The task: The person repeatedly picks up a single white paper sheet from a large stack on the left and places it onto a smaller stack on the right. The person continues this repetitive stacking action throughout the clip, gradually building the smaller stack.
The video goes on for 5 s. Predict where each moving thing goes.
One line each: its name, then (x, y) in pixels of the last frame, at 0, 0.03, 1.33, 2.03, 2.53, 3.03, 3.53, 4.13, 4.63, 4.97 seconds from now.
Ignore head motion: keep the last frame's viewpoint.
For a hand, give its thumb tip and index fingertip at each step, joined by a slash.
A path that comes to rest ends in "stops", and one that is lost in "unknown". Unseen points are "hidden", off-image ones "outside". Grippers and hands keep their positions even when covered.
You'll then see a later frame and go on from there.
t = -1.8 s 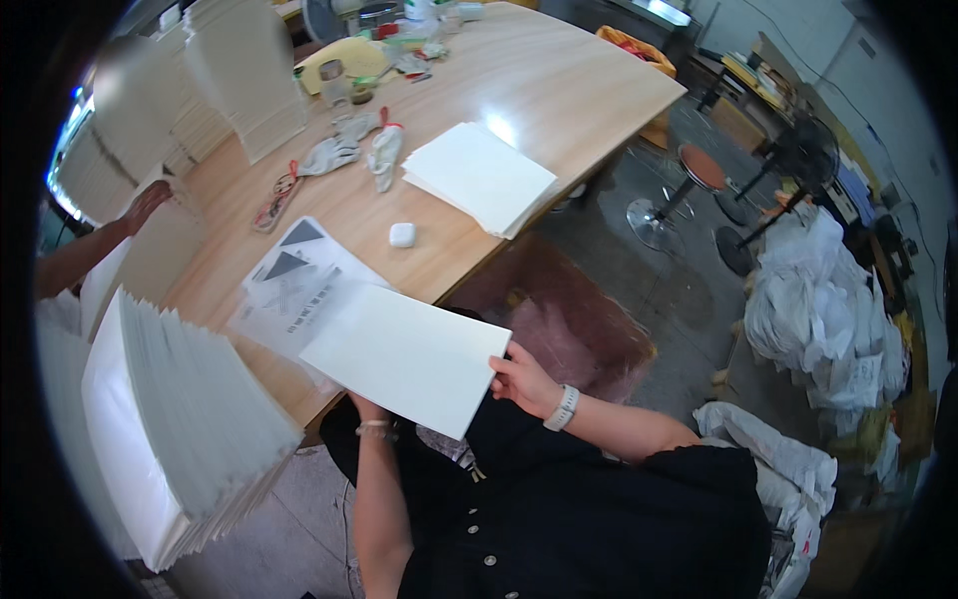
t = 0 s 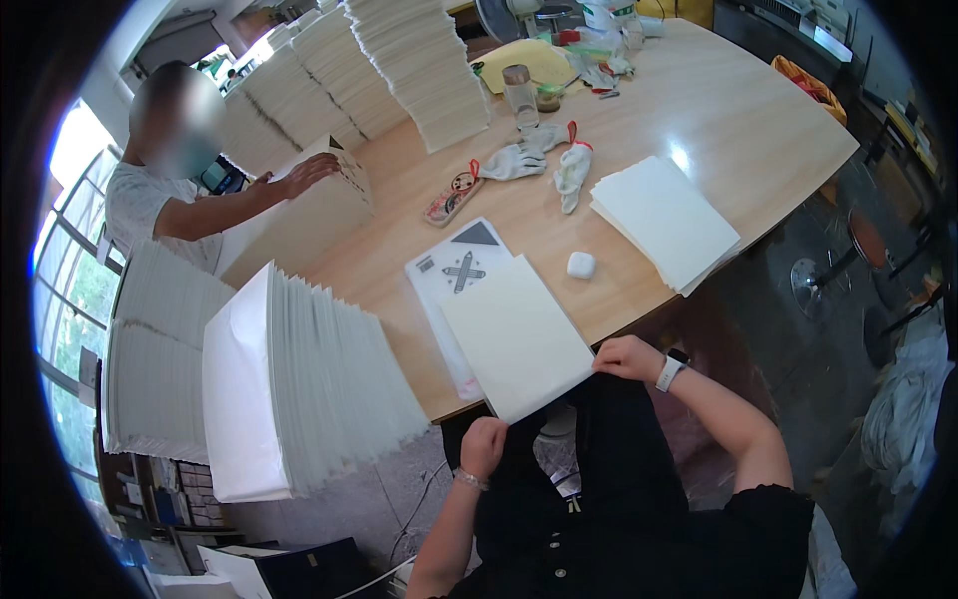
white paper sheet: (518, 338) (517, 337) (241, 390) stops
printed clear plastic bag: (518, 341) (517, 340) (241, 390) stops
white paper sheet: (668, 219) (668, 219) (668, 219) (661, 205) (605, 351) (577, 350) (576, 382) (550, 367) (517, 324) (506, 333)
printed clear plastic bag: (457, 270) (457, 270) (457, 270) (457, 270) (467, 302) (464, 301) (489, 305) (526, 342) (514, 331) (510, 338)
left hand: (504, 422)/(500, 420) (503, 416)/(498, 417) (239, 515)/(226, 501) (479, 368)/(477, 351) (481, 345)/(480, 340) (477, 335)/(480, 333) (561, 364)/(550, 345) (578, 414)/(573, 397) (527, 416)/(542, 415) (508, 427)/(528, 421)
right hand: (599, 368)/(598, 365) (596, 366)/(597, 363) (511, 355)/(494, 348) (716, 239)/(708, 244) (685, 351)/(674, 337) (644, 379)/(639, 365) (640, 426)/(639, 417) (598, 412)/(593, 406) (541, 420)/(543, 414) (658, 309)/(654, 312)

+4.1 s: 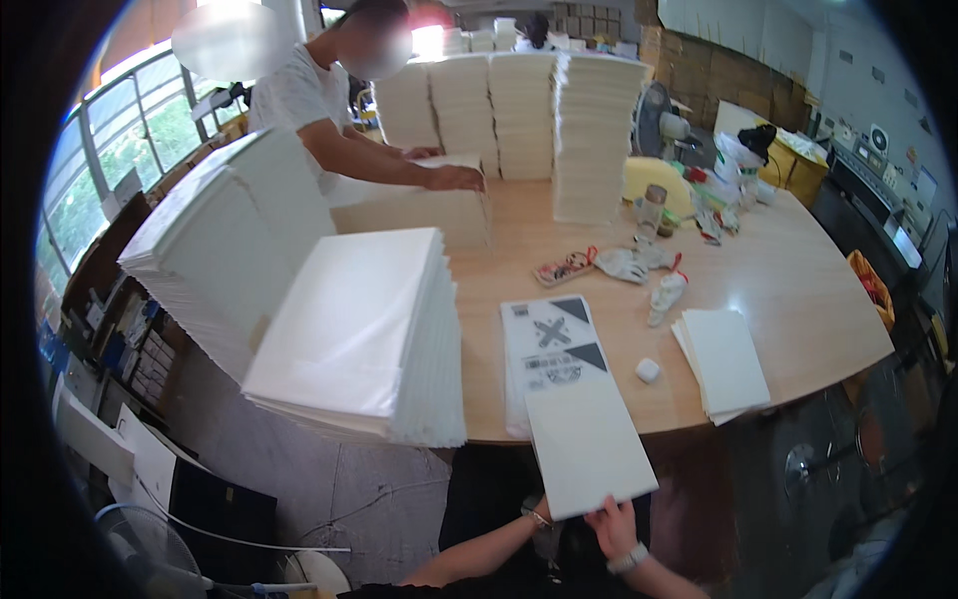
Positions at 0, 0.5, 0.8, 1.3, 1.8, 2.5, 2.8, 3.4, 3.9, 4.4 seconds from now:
white paper sheet: (588, 440) (577, 393) (567, 395) (575, 392) (576, 401) (333, 292) (339, 309) stops
printed clear plastic bag: (576, 412) (576, 399) (563, 404) (574, 398) (575, 401) (333, 292) (339, 309) stops
white paper sheet: (724, 359) (724, 359) (724, 359) (724, 359) (724, 359) (725, 359) (725, 359) (726, 358) (718, 381) (617, 437)
printed clear plastic bag: (546, 326) (546, 326) (546, 326) (546, 326) (546, 326) (546, 326) (546, 326) (546, 326) (563, 357) (556, 353)
left hand: (583, 492)/(584, 477) (541, 474)/(553, 480) (522, 477)/(538, 480) (530, 475)/(530, 471) (526, 442)/(529, 449) (243, 359)/(245, 333) (225, 400)/(222, 373) (516, 440)/(517, 424) (530, 394)/(532, 391) (529, 392)/(529, 391)
right hand: (610, 493)/(606, 486) (559, 481)/(563, 476) (695, 426)/(691, 427) (625, 458)/(624, 452) (626, 435)/(630, 436) (411, 370)/(398, 340) (564, 380)/(547, 371) (740, 410)/(734, 409) (745, 430)/(746, 418) (660, 478)/(660, 467)

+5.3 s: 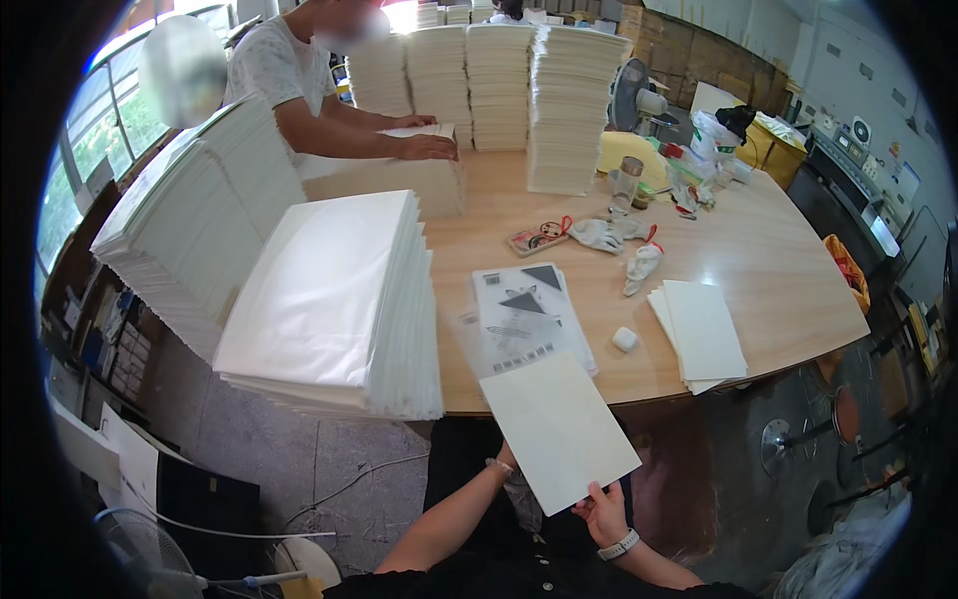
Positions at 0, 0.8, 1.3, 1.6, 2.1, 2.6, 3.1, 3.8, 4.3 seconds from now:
white paper sheet: (558, 428) (561, 367) (560, 371) (557, 367) (556, 372) (413, 242) (322, 285) stops
printed clear plastic bag: (512, 347) (563, 372) (564, 376) (562, 371) (559, 372) (415, 242) (322, 285) stops
white paper sheet: (704, 329) (704, 329) (704, 329) (704, 329) (704, 329) (704, 329) (704, 329) (711, 327) (693, 347)
printed clear plastic bag: (524, 285) (524, 285) (524, 285) (524, 285) (524, 285) (524, 285) (524, 285) (524, 285) (544, 325)
left hand: (549, 439)/(548, 420) (515, 447)/(527, 454) (498, 448)/(505, 442) (508, 447)/(513, 437) (503, 413)/(506, 418) (307, 377)/(308, 346) (203, 384)/(189, 356) (510, 418)/(513, 410) (523, 362)/(524, 360)
right hand: (595, 482)/(596, 475) (530, 453)/(534, 448) (668, 471)/(667, 472) (606, 438)/(604, 429) (605, 409)/(609, 408) (505, 365)/(492, 338) (538, 364)/(526, 360) (710, 368)/(703, 373) (699, 416)/(706, 398)

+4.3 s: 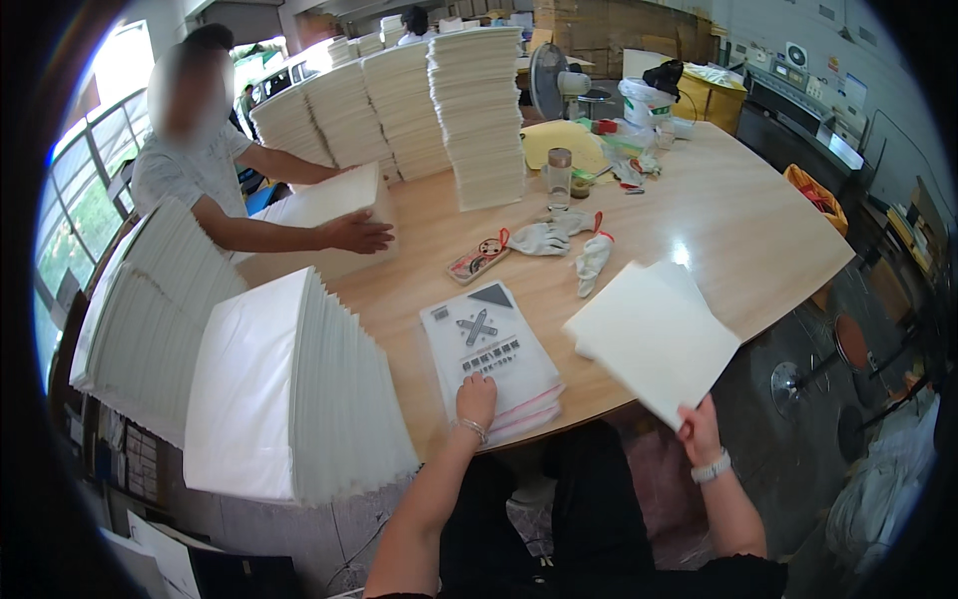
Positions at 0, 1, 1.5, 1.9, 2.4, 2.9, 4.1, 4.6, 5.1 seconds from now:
white paper sheet: (653, 340) (574, 432) (533, 446) (522, 420) (496, 400) (491, 404) (493, 410) (214, 360) (240, 384)
printed clear plastic bag: (489, 356) (479, 356) (485, 371) (508, 401) (494, 406) (493, 412) (493, 411) (212, 362) (240, 384)
left hand: (485, 394)/(486, 391) (535, 415)/(530, 405) (552, 470)/(553, 458) (556, 484)/(554, 468) (498, 486)/(511, 485) (472, 491)/(489, 490) (467, 455)/(463, 450) (165, 448)/(162, 415) (228, 518)/(221, 504)
right hand: (680, 407)/(685, 385) (611, 485)/(612, 471) (579, 502)/(576, 500) (559, 474)/(559, 467) (530, 479)/(529, 476) (681, 404)/(678, 403) (554, 448)/(553, 432) (323, 413)/(304, 391) (596, 394)/(587, 396)

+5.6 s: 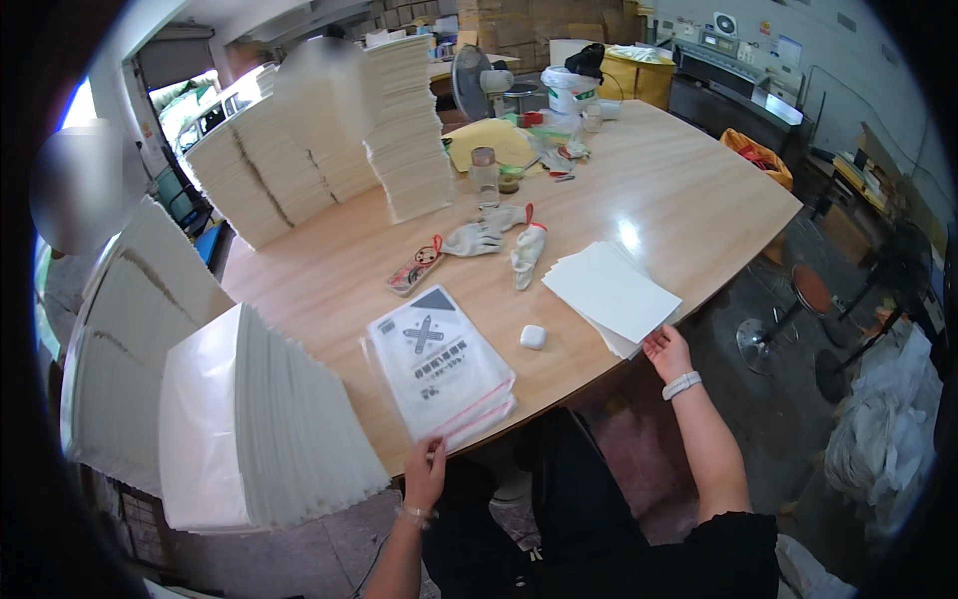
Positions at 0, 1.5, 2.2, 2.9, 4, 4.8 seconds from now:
white paper sheet: (617, 292) (533, 407) (476, 397) (467, 403) (472, 391) (469, 409)
printed clear plastic bag: (440, 367) (431, 358) (472, 399) (469, 411) (475, 399) (470, 408)
left hand: (439, 449)/(437, 437) (479, 404)/(453, 392) (527, 471)/(524, 460) (464, 488)/(479, 483) (459, 485)/(479, 483) (436, 468)/(448, 476)
right hand: (665, 323)/(657, 327) (596, 447)/(592, 437) (520, 448)/(512, 448) (569, 436)/(570, 434) (674, 457)/(674, 450) (538, 419)/(548, 422)

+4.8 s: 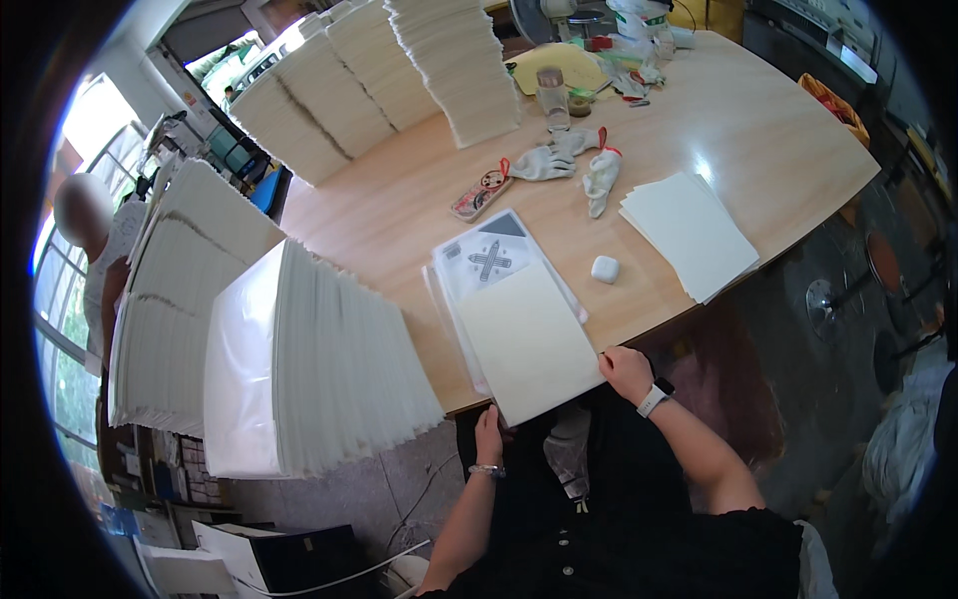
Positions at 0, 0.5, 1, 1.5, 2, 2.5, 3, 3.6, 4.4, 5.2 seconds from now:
white paper sheet: (528, 343) (485, 313) (247, 370) (240, 374) stops
printed clear plastic bag: (528, 343) (485, 313) (247, 370) (240, 374) stops
white paper sheet: (690, 234) (690, 234) (690, 234) (690, 234) (689, 224) (630, 334) (595, 399) (592, 406) (586, 357) (570, 422)
printed clear plastic bag: (485, 258) (485, 258) (485, 258) (485, 258) (485, 258) (497, 291) (500, 286) (504, 285) (499, 285) (505, 317)
left hand: (490, 404)/(503, 413) (475, 415)/(467, 401) (211, 439)/(206, 417) (374, 484)/(390, 494) (505, 368)/(502, 347) (509, 341)/(505, 336) (515, 343)/(507, 335) (517, 334)/(510, 333) (497, 336)/(499, 336) (556, 401)/(557, 387)
right hand: (599, 358)/(609, 361) (557, 380)/(550, 357) (299, 400)/(286, 386) (716, 316)/(713, 311) (733, 257)/(725, 261) (701, 349)/(691, 338) (667, 388)/(655, 375) (668, 389)/(660, 379) (659, 377)/(652, 365) (627, 456)/(626, 451)

